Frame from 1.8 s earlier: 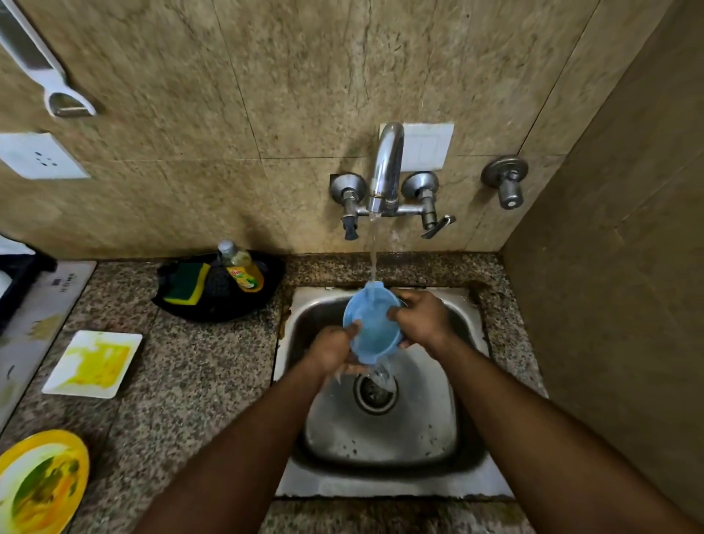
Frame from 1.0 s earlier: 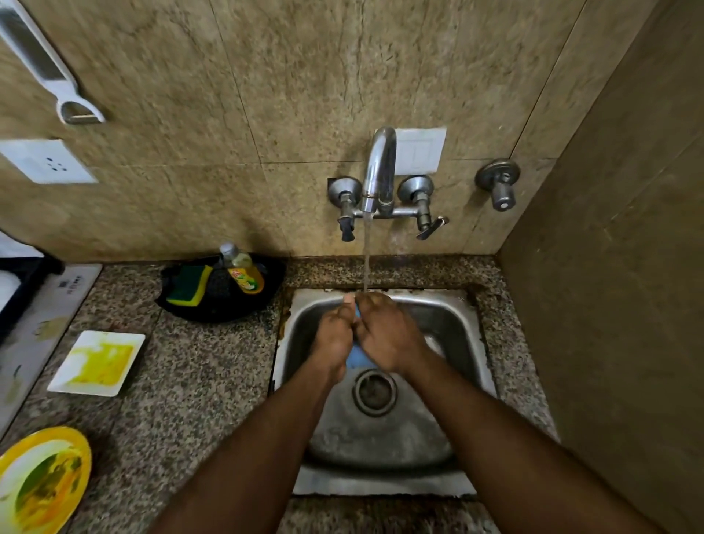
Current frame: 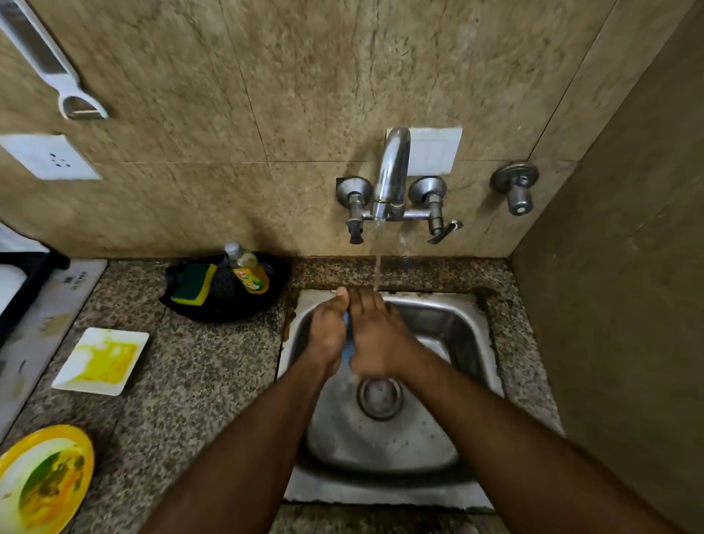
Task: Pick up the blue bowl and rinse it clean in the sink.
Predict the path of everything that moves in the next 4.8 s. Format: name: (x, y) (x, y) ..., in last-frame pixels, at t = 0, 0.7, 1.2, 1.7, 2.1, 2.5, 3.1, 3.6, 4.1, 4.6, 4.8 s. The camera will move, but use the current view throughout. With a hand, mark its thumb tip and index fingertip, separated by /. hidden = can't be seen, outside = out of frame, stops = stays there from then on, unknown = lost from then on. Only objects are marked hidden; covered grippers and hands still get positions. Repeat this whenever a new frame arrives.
blue plastic bowl: (350, 333) (368, 321) (365, 315) (369, 325) (359, 329) (359, 324) (375, 321) (358, 311) (366, 319) (361, 312) (371, 308)
left hand: (343, 292)/(362, 302) (355, 283)/(375, 294) (348, 282)/(361, 290) (355, 294)/(371, 305) (351, 276)/(369, 294) (354, 289)/(366, 299) (364, 277)/(369, 302) (334, 296)/(358, 298) (344, 296)/(354, 297) (334, 303)/(356, 301) (355, 283)/(364, 289)
right hand: (351, 358)/(352, 292) (367, 286)/(367, 291) (358, 291)/(367, 285) (365, 286)/(363, 299) (353, 297)/(349, 287) (353, 288)/(356, 300) (376, 281)/(378, 291) (363, 313)/(373, 282) (365, 289)/(378, 272) (365, 298)/(385, 281) (362, 290)/(376, 284)

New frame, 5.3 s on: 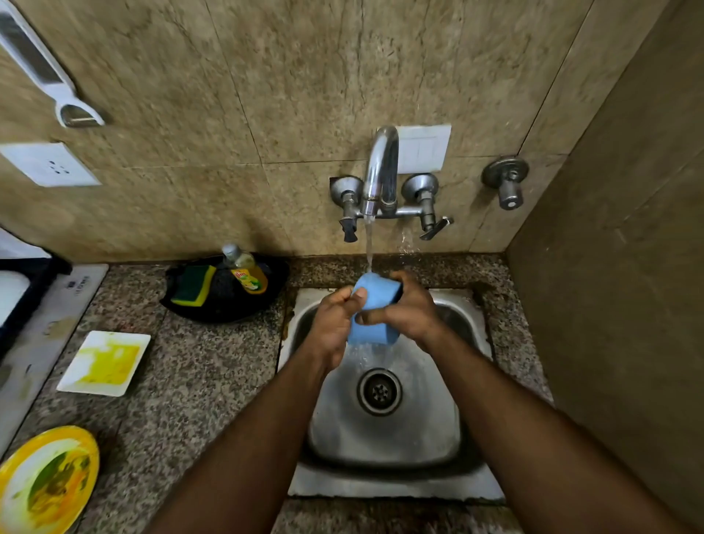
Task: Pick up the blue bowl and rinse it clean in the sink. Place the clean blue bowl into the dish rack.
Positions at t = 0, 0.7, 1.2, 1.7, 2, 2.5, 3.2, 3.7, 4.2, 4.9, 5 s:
blue plastic bowl: (375, 309) (354, 298) (377, 301) (371, 305) (375, 320) (388, 310) (386, 333) (376, 324) (372, 335) (353, 362) (340, 367)
left hand: (365, 295)/(372, 294) (335, 276)/(342, 281) (362, 277)/(368, 275) (363, 288)/(367, 284) (353, 301)/(362, 302) (340, 299)/(355, 297) (348, 335)/(346, 317) (321, 302)/(343, 321) (374, 303)/(355, 310) (345, 347)/(328, 342) (339, 356)/(323, 354)
right hand: (360, 319)/(385, 278) (359, 338)/(371, 259) (425, 232)/(429, 228) (386, 295)/(385, 281) (364, 329)/(377, 278) (373, 316)/(389, 252) (414, 292)/(384, 310) (394, 354)/(387, 292) (385, 363)/(368, 297) (383, 322)/(379, 341) (365, 332)/(374, 350)

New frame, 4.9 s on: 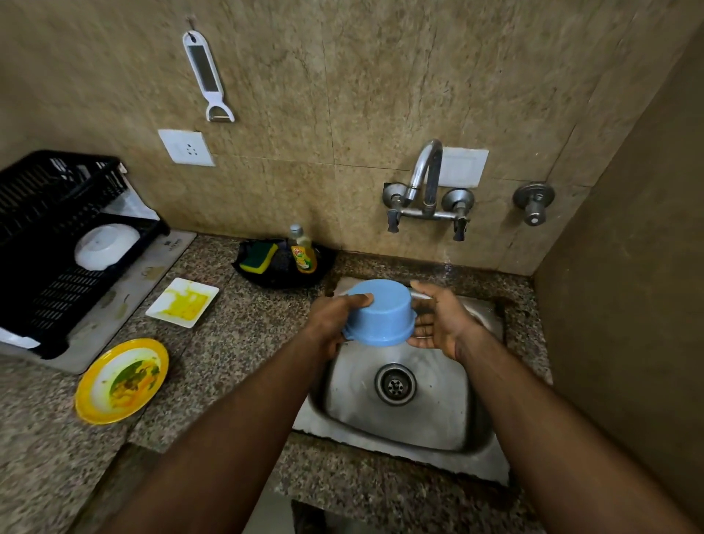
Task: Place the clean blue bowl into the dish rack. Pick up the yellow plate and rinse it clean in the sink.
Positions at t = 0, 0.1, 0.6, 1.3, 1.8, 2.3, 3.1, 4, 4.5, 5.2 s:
blue plastic bowl: (380, 312) (369, 314) (265, 309) (59, 284) (39, 289) (55, 302) (51, 300) (51, 300) (51, 300) hidden
yellow-rimmed patterned plate: (122, 380) (122, 380) (122, 380) (122, 380) (122, 380) (122, 380) (122, 380) (202, 354) (364, 325) (409, 283)
left hand: (376, 298)/(361, 303) (370, 303)/(356, 310) (229, 300)/(225, 321) (8, 280)/outside outside outside (81, 302)/(80, 292) (163, 340)/(163, 347) (334, 298)/(337, 317) (373, 269)/(382, 276)
right hand: (408, 288)/(403, 310) (393, 295)/(397, 316) (284, 298)/(293, 310) (65, 275)/(89, 280) (26, 275)/(59, 280) (52, 290)/(72, 288) (135, 304)/(136, 305) (238, 328)/(233, 332) (402, 299)/(395, 302) (456, 207)/(460, 227)

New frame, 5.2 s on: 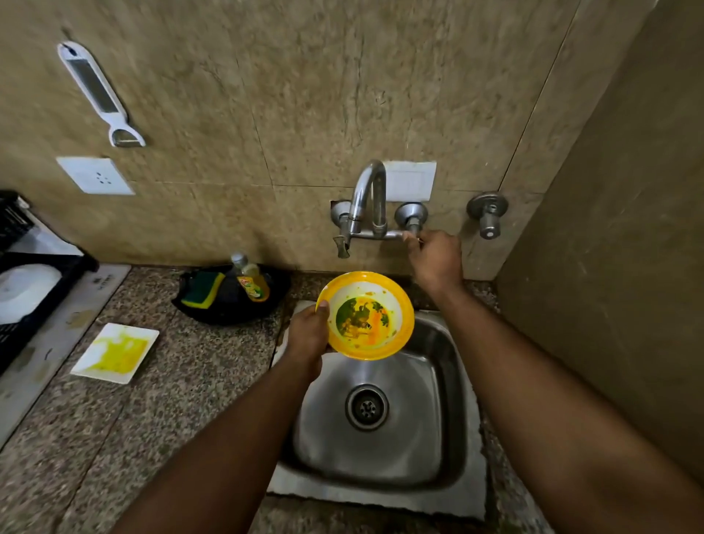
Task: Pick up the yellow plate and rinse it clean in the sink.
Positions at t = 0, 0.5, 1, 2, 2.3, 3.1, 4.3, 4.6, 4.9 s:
yellow-rimmed patterned plate: (365, 315) (365, 309) (336, 312) (332, 328) (339, 339) (356, 334) (394, 325) (397, 323) (402, 320)
left hand: (325, 302)/(336, 310) (325, 296)/(335, 303) (299, 287)/(308, 304) (292, 306)/(291, 319) (301, 306)/(304, 320) (379, 284)/(356, 298) (361, 302)/(367, 304) (360, 295)/(363, 310) (360, 311)/(366, 308)
right hand: (407, 229)/(414, 247) (416, 232)/(415, 253) (357, 370)/(337, 349) (363, 313)/(367, 311) (360, 310)/(357, 312) (381, 299)/(371, 303) (424, 302)/(421, 301) (426, 301)/(427, 300) (434, 306)/(437, 303)

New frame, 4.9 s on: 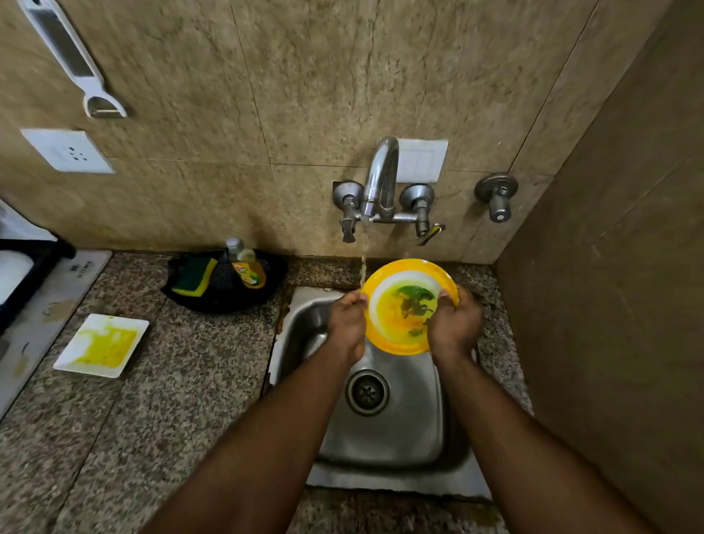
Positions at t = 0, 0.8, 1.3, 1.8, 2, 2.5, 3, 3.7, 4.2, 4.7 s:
yellow-rimmed patterned plate: (409, 306) (400, 293) (386, 298) (396, 290) (390, 294) (401, 304) (405, 286) (400, 277) (399, 279) (367, 322)
left hand: (366, 297)/(373, 295) (361, 290)/(369, 290) (351, 283)/(352, 284) (358, 288)/(350, 282) (349, 272)/(356, 276) (354, 286)/(363, 292) (361, 278)/(370, 279) (368, 281)/(374, 273) (382, 299)/(377, 279) (339, 307)/(343, 298)
right hand: (444, 291)/(445, 288) (439, 297)/(446, 295) (413, 285)/(409, 289) (433, 290)/(435, 296) (411, 292)/(411, 299) (444, 298)/(436, 302) (444, 293)/(440, 291) (427, 278)/(424, 284) (413, 289)/(413, 292) (369, 333)/(378, 305)

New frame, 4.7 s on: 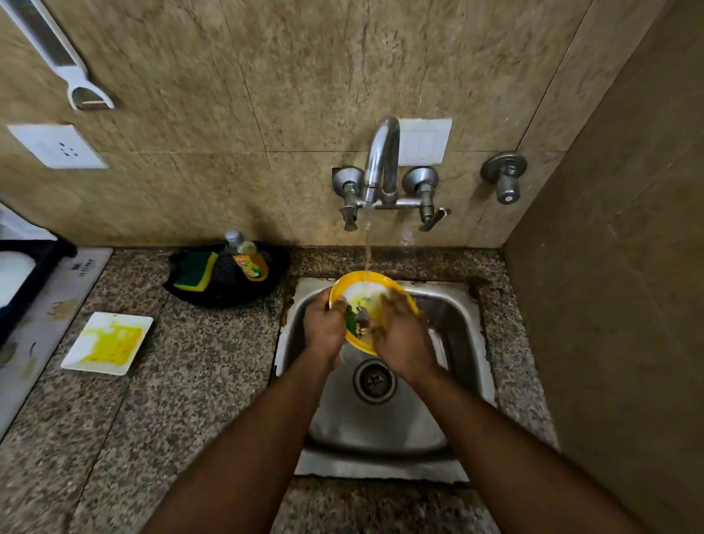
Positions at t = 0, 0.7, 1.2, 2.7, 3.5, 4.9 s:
yellow-rimmed patterned plate: (372, 313) (374, 317) (370, 316) (386, 300) (378, 302) (384, 312)
left hand: (342, 298)/(347, 289) (335, 298)/(340, 297) (337, 299)/(337, 295) (350, 293)/(354, 289) (341, 292)/(348, 291) (404, 353)/(386, 354)
right hand: (375, 323)/(382, 294) (348, 333)/(348, 315) (349, 329)/(358, 311) (363, 326)/(381, 296) (357, 311)/(372, 290) (411, 312)/(412, 301)

